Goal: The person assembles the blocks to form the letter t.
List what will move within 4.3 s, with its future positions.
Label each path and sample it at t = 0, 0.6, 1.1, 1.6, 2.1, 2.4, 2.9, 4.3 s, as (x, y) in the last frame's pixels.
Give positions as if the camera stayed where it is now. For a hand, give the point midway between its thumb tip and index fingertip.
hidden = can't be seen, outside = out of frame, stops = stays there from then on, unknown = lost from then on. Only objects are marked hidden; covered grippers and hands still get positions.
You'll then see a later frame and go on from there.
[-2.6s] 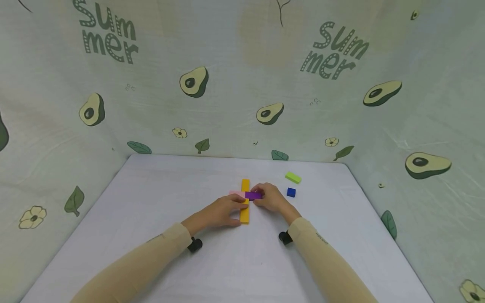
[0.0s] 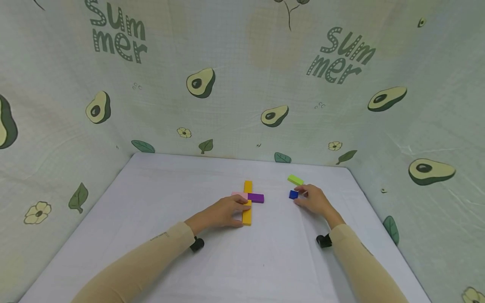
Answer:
small blue square block: (293, 194) (293, 194) (293, 195) (292, 200) (288, 205) (284, 209) (279, 216) (261, 225)
right hand: (298, 197) (297, 197) (297, 198) (296, 202) (292, 209) (288, 214) (282, 221) (262, 232)

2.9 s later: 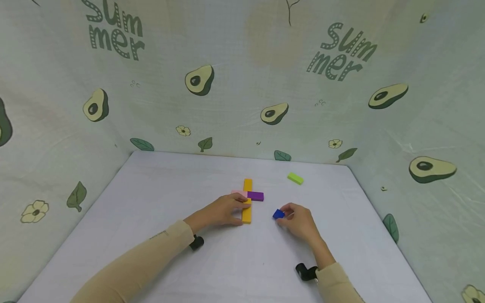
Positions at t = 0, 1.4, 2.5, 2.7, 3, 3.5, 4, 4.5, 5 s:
small blue square block: (278, 215) (260, 224) (252, 227) stops
right hand: (281, 219) (261, 230) (253, 234) stops

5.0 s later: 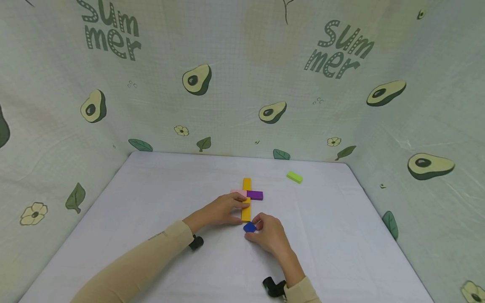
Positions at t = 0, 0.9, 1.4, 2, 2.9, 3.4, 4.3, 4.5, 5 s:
right hand: (250, 234) (255, 231) (276, 218) (294, 194) (300, 177) (299, 178) (298, 179) (297, 181) (297, 185)

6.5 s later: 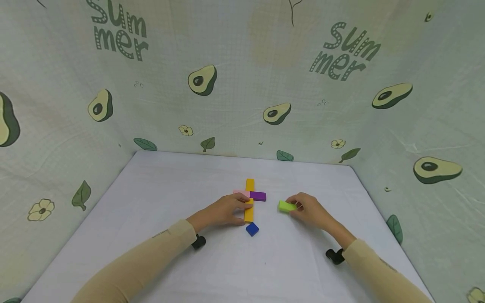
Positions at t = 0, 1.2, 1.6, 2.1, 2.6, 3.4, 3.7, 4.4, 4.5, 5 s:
lime green block: (287, 207) (277, 229) (274, 233) (271, 234) stops
right hand: (292, 210) (280, 233) (276, 238) (273, 239) stops

